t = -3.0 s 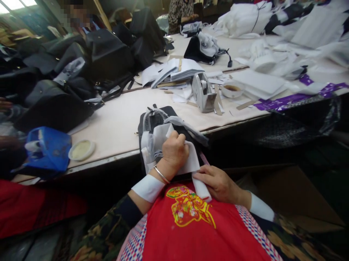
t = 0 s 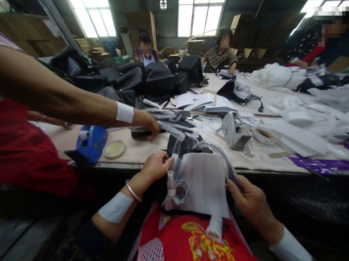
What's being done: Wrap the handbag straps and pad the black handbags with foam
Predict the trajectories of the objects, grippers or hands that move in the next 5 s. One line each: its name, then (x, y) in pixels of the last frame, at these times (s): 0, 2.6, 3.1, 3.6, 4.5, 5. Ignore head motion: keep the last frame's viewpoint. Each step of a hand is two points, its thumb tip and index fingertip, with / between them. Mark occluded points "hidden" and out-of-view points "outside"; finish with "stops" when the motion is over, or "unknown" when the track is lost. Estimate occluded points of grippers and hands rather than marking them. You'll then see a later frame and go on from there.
plastic-wrapped black strap: (233, 173) (220, 195) (204, 164) (209, 170) (216, 176) (218, 179)
left hand: (173, 157)/(169, 161) (201, 154)/(204, 155) (202, 153)/(202, 158) (201, 150)/(200, 153) (192, 150)/(198, 148) (197, 151)/(202, 153)

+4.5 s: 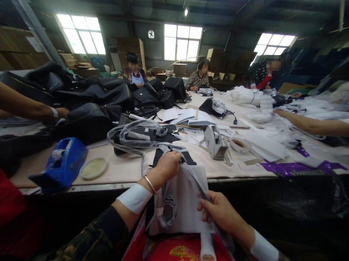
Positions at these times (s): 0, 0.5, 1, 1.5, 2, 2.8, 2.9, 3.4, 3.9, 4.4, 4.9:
plastic-wrapped black strap: (200, 188) (201, 191) (216, 190) (220, 206) (200, 200) (211, 207) (215, 212) (211, 164) (200, 170) (190, 165) (186, 168)
left hand: (177, 164)/(182, 162) (182, 165)/(187, 166) (179, 160)/(185, 160) (179, 159)/(183, 159) (178, 159)/(183, 159) (177, 160)/(182, 159) (178, 160)/(182, 159) (178, 154)/(180, 149) (213, 180)/(211, 190) (197, 151)/(197, 155) (186, 146)/(188, 146)
right hand: (198, 201)/(200, 208) (200, 203)/(201, 209) (241, 215)/(237, 222) (252, 240)/(230, 215) (189, 175)/(185, 178) (230, 255)/outside outside (208, 141)/(207, 142) (193, 136)/(194, 139) (203, 154)/(190, 163) (191, 197)/(190, 205)

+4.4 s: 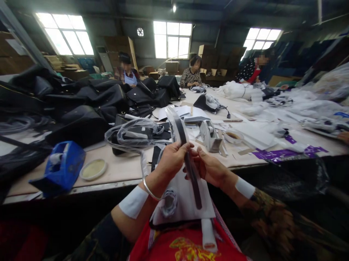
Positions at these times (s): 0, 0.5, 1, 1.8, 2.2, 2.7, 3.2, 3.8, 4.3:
plastic-wrapped black strap: (187, 156) (183, 160) (178, 148) (175, 146) (172, 151) (175, 149) (175, 153) (186, 152) (187, 156)
left hand: (192, 143)/(192, 146) (181, 139)/(183, 139) (187, 162)/(183, 172) (177, 172)/(178, 180) (182, 179)/(178, 183) (180, 181)/(178, 190) (182, 184)/(184, 187) (180, 193)/(186, 198) (183, 188)/(184, 193)
right hand: (198, 145)/(186, 155) (189, 185)/(189, 192) (185, 174)/(185, 180) (179, 179)/(182, 189) (184, 180)/(185, 186) (183, 181)/(182, 180) (181, 188)/(182, 195) (179, 185)/(185, 193) (183, 193)/(181, 198)

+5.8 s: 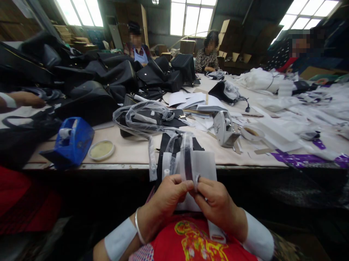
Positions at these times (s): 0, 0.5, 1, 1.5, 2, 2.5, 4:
plastic-wrapped black strap: (188, 161) (196, 168) (194, 167) (191, 161) (192, 158) (198, 158) (194, 166)
small folded white foam strip: (216, 231) (216, 231) (216, 231) (216, 231) (216, 231) (216, 231) (217, 198)
left hand: (193, 183)/(186, 191) (196, 197)/(198, 201) (198, 185)/(198, 188) (196, 166)/(191, 174) (196, 171)/(196, 174) (201, 167)/(198, 163) (201, 169)/(198, 174)
right hand: (194, 193)/(195, 200) (198, 181)/(200, 188) (199, 184)/(199, 191) (192, 178)/(192, 183) (190, 160)/(194, 169) (202, 151)/(201, 160) (217, 198)/(208, 198)

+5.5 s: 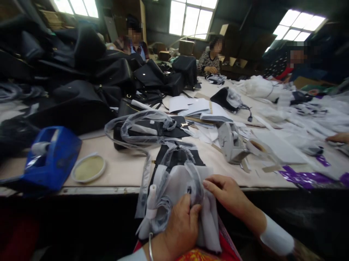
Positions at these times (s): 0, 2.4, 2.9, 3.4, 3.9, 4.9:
right hand: (201, 184)/(205, 193) (210, 123)/(207, 122) (241, 124)/(237, 123) (258, 152)/(255, 150) (233, 209)/(225, 201) (212, 222)/(216, 234)

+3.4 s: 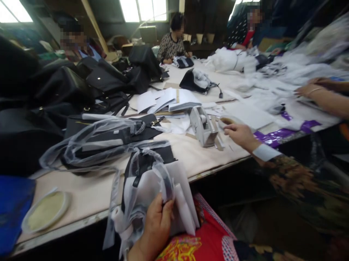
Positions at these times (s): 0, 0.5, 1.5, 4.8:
plastic-wrapped black strap: (166, 185) (167, 189) (164, 196) (169, 185)
small folded white foam strip: (184, 209) (184, 209) (182, 210) (179, 201)
left hand: (170, 201)/(172, 206) (173, 200)/(175, 208) (171, 218)/(181, 216) (181, 212)/(184, 201)
right hand: (225, 131)/(223, 129) (202, 201)/(197, 193) (181, 223)/(189, 232) (190, 155)/(184, 150)

